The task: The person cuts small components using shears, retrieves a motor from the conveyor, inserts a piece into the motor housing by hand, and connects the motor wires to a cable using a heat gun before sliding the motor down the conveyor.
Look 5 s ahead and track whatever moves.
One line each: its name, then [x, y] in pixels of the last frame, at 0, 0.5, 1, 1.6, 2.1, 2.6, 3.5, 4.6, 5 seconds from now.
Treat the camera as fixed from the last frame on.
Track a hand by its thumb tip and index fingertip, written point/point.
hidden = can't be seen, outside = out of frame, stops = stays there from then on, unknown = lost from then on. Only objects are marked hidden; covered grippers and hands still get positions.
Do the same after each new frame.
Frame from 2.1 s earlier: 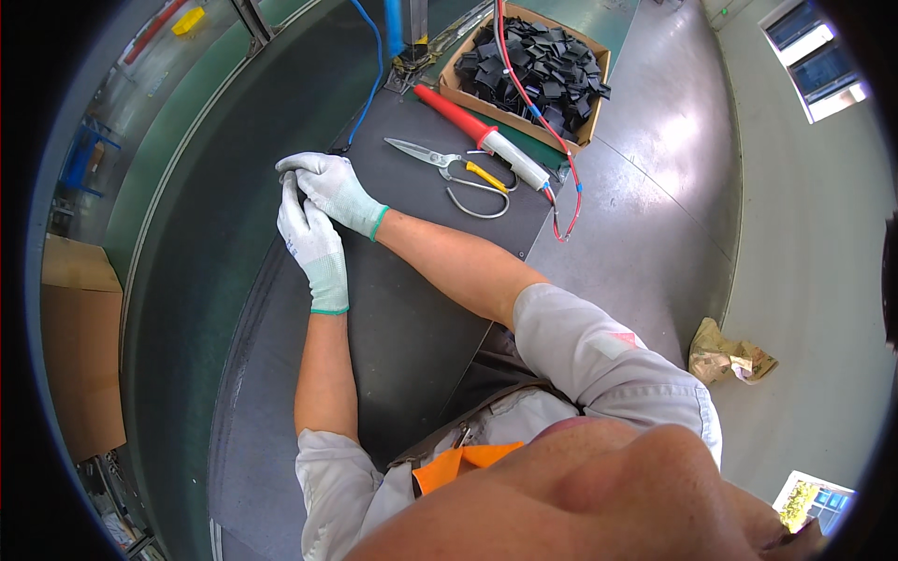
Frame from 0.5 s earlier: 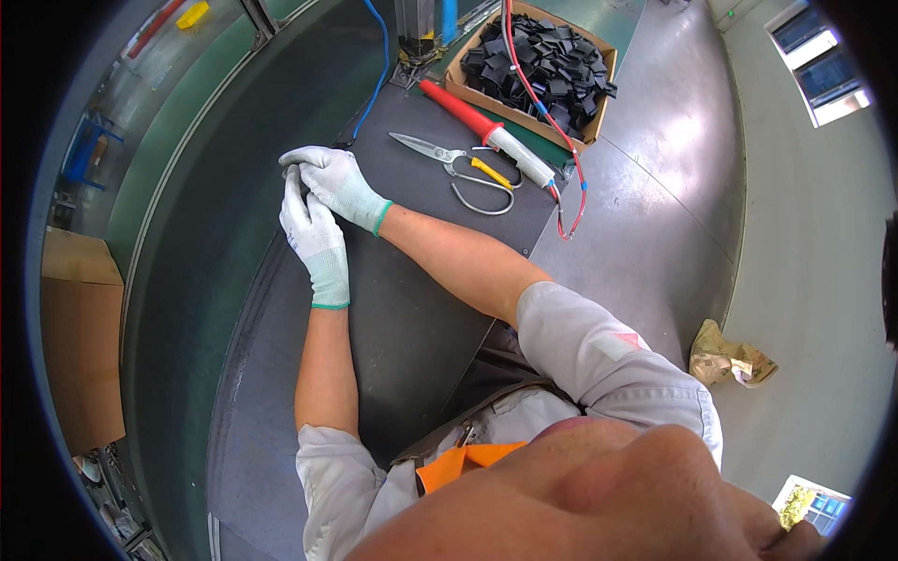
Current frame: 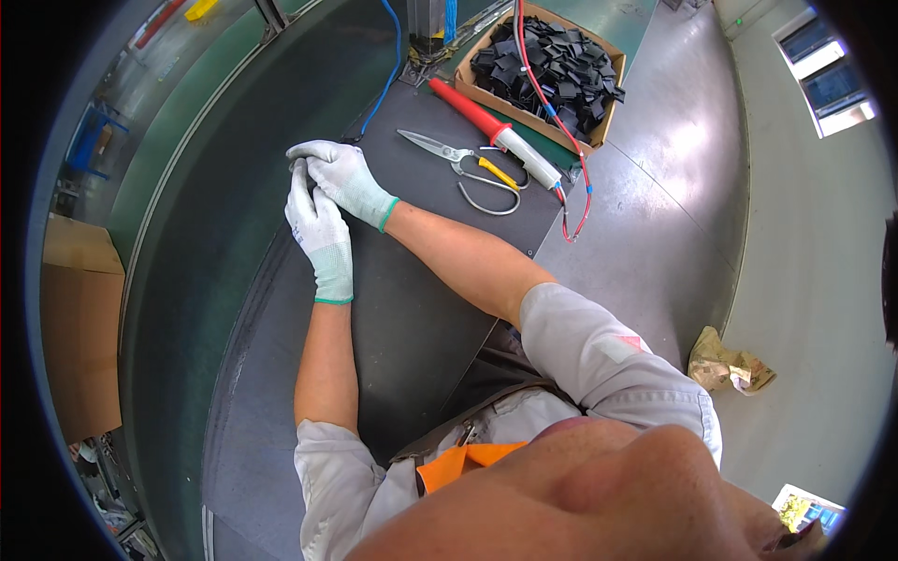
left hand: [314, 187]/[296, 165] [325, 175]/[318, 170] [329, 166]/[325, 159] [322, 170]/[313, 158] [330, 170]/[326, 166] [325, 180]/[309, 157] [314, 188]/[298, 162] stops
right hand: [312, 164]/[290, 158] [317, 154]/[300, 146] [300, 161]/[292, 147] [313, 146]/[302, 141] [326, 148]/[306, 140] [316, 158]/[296, 153] [308, 165]/[289, 159] stops

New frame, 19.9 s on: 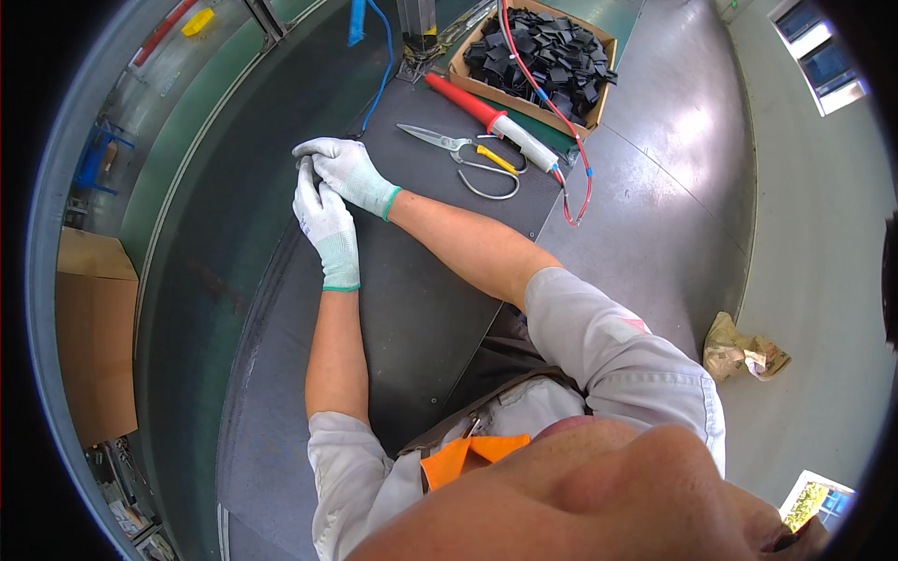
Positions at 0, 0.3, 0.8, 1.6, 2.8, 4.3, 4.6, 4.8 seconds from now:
left hand: [322, 180]/[305, 158] [322, 179]/[305, 157] [321, 181]/[305, 161] [321, 182]/[304, 162] [323, 183]/[307, 164] [352, 170]/[326, 151] [353, 182]/[327, 155] [370, 184]/[345, 154]
right hand: [319, 161]/[296, 157] [318, 159]/[296, 154] [317, 159]/[297, 155] [317, 160]/[297, 155] [321, 162]/[299, 156] [343, 21]/outside outside outside

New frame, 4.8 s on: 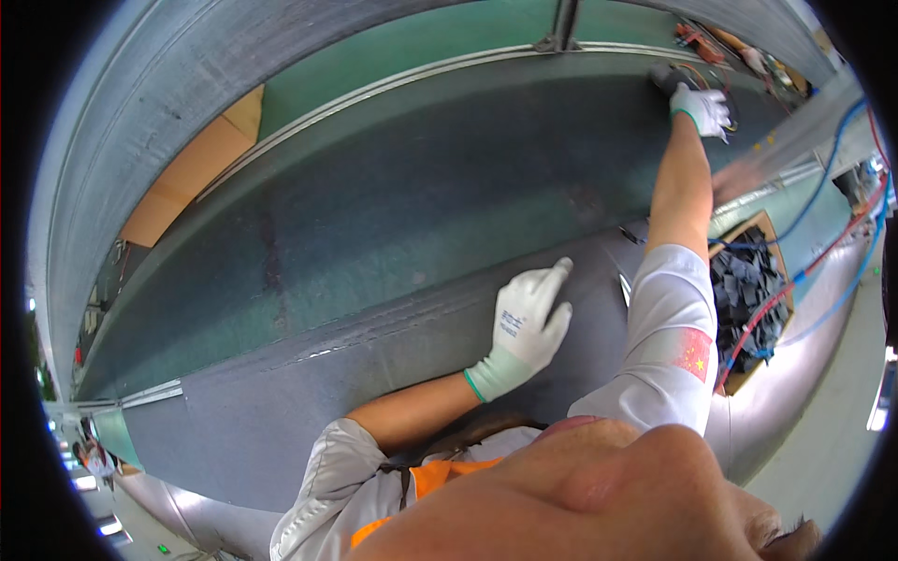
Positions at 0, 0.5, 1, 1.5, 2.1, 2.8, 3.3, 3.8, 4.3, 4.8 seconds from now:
gray cylindrical motor with wires: [671, 80] [669, 75] [674, 88] [595, 161] [460, 445] [471, 464] [462, 456] [462, 458] [468, 448] [467, 443]
small black plastic cover piece: hidden hidden hidden hidden hidden hidden [532, 404] [493, 383] [492, 377] [487, 378]
left hand: [561, 305]/[566, 262] [568, 303]/[572, 259] [571, 307]/[575, 265] [508, 232]/[482, 196] [405, 335]/[440, 327] [450, 355]/[478, 349] [451, 352]/[480, 343] [461, 360]/[479, 349] [488, 376]/[489, 344] [482, 373]/[482, 335]
right hand: [682, 82]/[723, 95] [660, 78]/[700, 89] [679, 108]/[691, 94] [570, 198]/[591, 151] [633, 454]/[629, 427] [747, 288]/[747, 273] [545, 399]/[537, 364] [511, 380]/[505, 344] [511, 373]/[501, 324] [492, 380]/[480, 352]

